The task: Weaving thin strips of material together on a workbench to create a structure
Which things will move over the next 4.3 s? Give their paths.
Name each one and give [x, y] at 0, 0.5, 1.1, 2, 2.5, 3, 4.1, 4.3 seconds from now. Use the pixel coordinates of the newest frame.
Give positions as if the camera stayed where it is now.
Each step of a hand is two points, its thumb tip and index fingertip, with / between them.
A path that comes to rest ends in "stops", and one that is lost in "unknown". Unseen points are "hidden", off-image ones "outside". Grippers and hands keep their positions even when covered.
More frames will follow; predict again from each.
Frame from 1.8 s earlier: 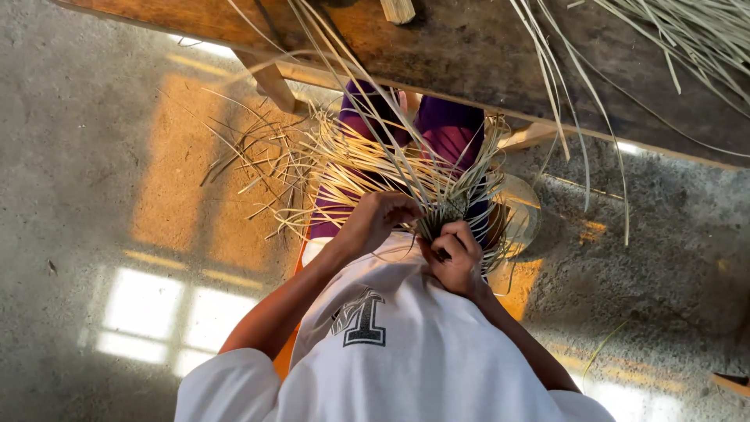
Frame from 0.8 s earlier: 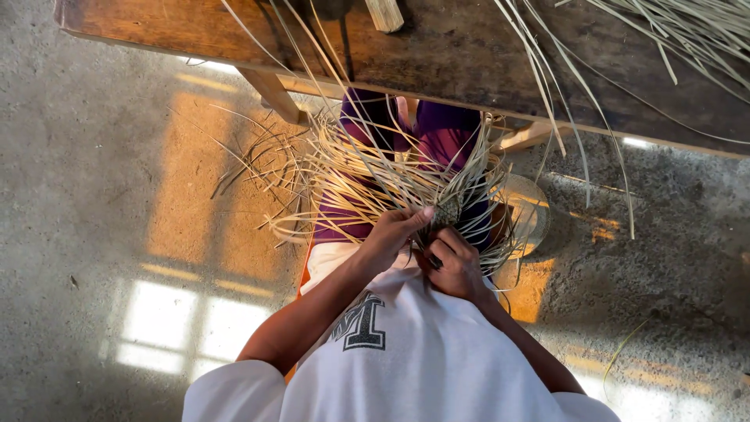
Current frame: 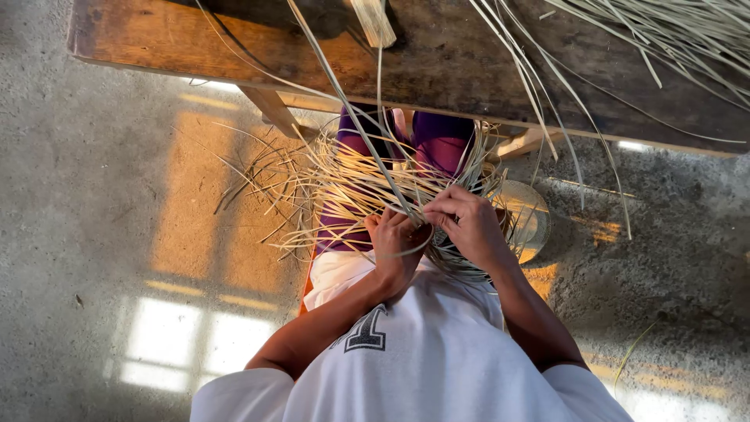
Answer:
woven straw piece with long loose strands: [434, 223] [434, 223] [436, 222] [438, 219] [443, 213] [441, 208] [439, 218] [442, 219]
single thin straw strip: hidden hidden [417, 114] [483, 110] [381, 104] [240, 311] [18, 131] [172, 164]
left hand: [431, 228]/[421, 238] [434, 225]/[420, 235] [430, 220]/[419, 232] [439, 219]/[428, 228] [430, 210]/[414, 227] [428, 201]/[411, 211] [322, 164]/[311, 143] [384, 282]/[393, 280]
right hand: [422, 211]/[423, 211] [425, 210]/[429, 207] [442, 204]/[436, 204] [419, 208]/[426, 196] [412, 251]/[419, 247] [349, 285]/[332, 267] [426, 247]/[443, 255] [426, 249]/[446, 259]

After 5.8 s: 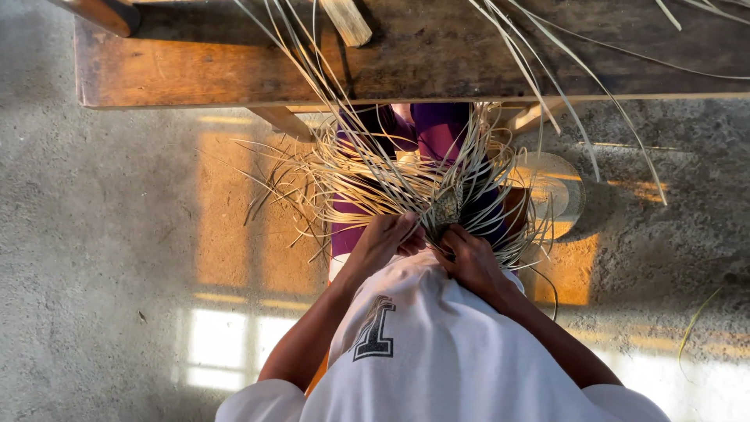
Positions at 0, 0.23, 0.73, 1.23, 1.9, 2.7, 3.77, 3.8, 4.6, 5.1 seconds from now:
woven straw piece with long loose strands: [444, 210] [441, 209] [437, 211] [434, 218] [433, 223] [425, 228] [428, 228] stops
left hand: [417, 214]/[421, 238] [408, 231]/[407, 230] [412, 225]/[409, 229] [412, 228]/[415, 226] [411, 227]/[416, 224] [413, 233]/[416, 229] [418, 229]/[419, 235] [416, 231]/[416, 237] [408, 227]/[411, 226] [413, 228]/[417, 232]
right hand: [433, 244]/[448, 251] [429, 250]/[448, 253] [437, 247]/[453, 249] [451, 228]/[460, 217] [666, 51]/[707, 47] [402, 225]/[403, 217] [436, 212]/[421, 205] [424, 212]/[418, 206] [401, 223]/[421, 217] [419, 231]/[423, 229]

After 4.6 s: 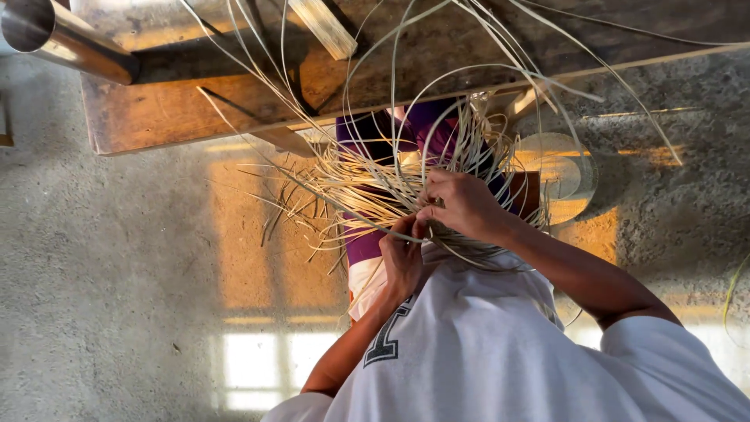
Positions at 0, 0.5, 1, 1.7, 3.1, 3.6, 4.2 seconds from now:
woven straw piece with long loose strands: [441, 218] [446, 217] [449, 214] [451, 220] [455, 223] stops
left hand: [421, 220]/[424, 219] [427, 220]/[431, 223] [429, 218]/[433, 223] [433, 225]/[431, 230] [427, 218]/[432, 219] [438, 224]/[434, 223] [441, 220]/[443, 220]
right hand: [414, 216]/[433, 208] [433, 222]/[436, 219] [438, 225]/[446, 230] [420, 219]/[428, 212] [437, 225]/[436, 224] [421, 207]/[428, 200] [424, 208]/[432, 205]

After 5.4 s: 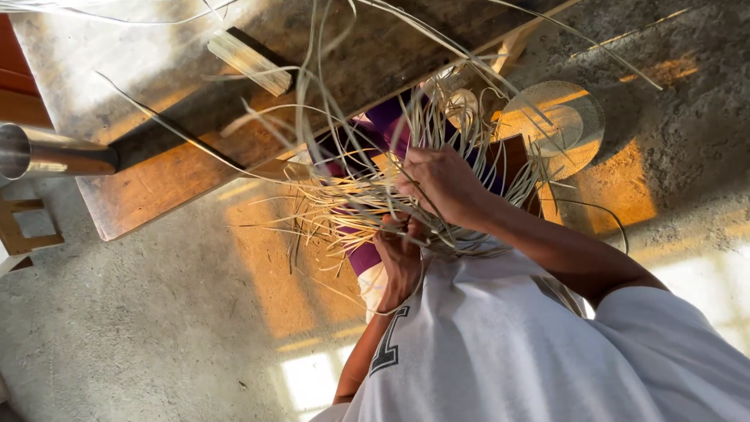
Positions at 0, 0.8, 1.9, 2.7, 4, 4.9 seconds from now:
woven straw piece with long loose strands: [434, 220] [434, 221] [427, 197] [416, 207] [412, 215] [403, 213]
left hand: [420, 223]/[422, 227] [418, 222]/[417, 226] [409, 197]/[411, 215] [405, 207]/[393, 211] [412, 204]/[405, 218] [393, 204]/[403, 223]
right hand: [395, 188]/[410, 193] [411, 191]/[435, 199] [441, 254]/[450, 176] [425, 240]/[444, 238] [400, 199]/[401, 200] [391, 201]/[396, 195]

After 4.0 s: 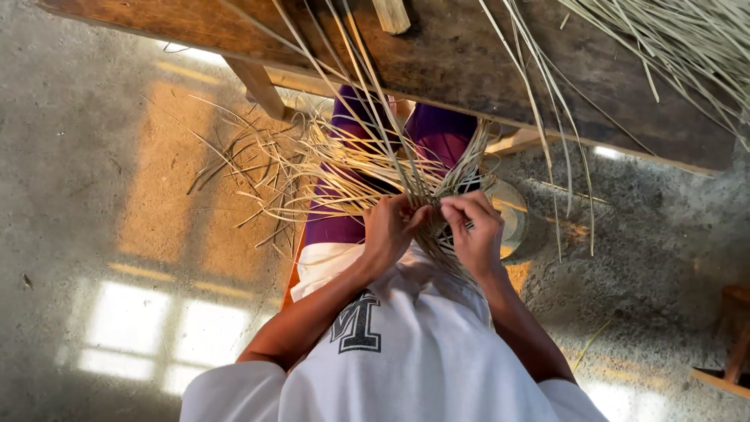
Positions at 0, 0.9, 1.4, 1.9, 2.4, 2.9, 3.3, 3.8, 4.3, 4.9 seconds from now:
left hand: [434, 213]/[415, 220] [424, 203]/[417, 223] [417, 195]/[419, 216] [394, 253]/[388, 260] [412, 212]/[402, 230] [407, 219]/[399, 219] [410, 218]/[409, 221] [411, 227]/[416, 224] stops
right hand: [444, 203]/[440, 204] [426, 199]/[431, 197] [266, 325]/[257, 323] [407, 245]/[431, 247] [406, 242]/[419, 249] [407, 243]/[420, 251] [421, 240]/[430, 240] [433, 227]/[423, 220] [561, 76]/[569, 51] [419, 233]/[428, 206]

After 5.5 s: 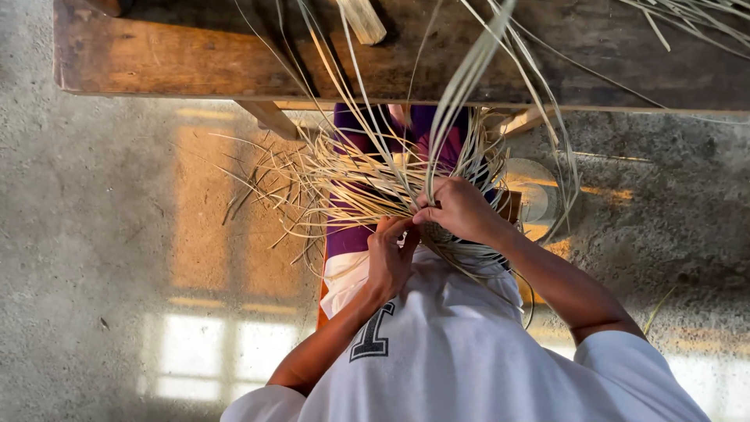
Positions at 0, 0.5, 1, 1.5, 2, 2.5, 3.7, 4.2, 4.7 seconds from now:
left hand: [420, 231]/[421, 231] [419, 224]/[416, 221] [422, 224]/[423, 222] [419, 213]/[423, 214] [417, 213]/[420, 212] [415, 217]/[419, 217] [419, 224]/[422, 222] [419, 214]/[428, 225] [428, 216]/[432, 221]
right hand: [412, 218]/[421, 215] [435, 233]/[431, 239] [431, 230]/[428, 232] [397, 206]/[403, 185] [417, 214]/[421, 209] [416, 220]/[423, 214] [408, 210]/[409, 206] [433, 233]/[430, 234] [427, 217]/[428, 216]

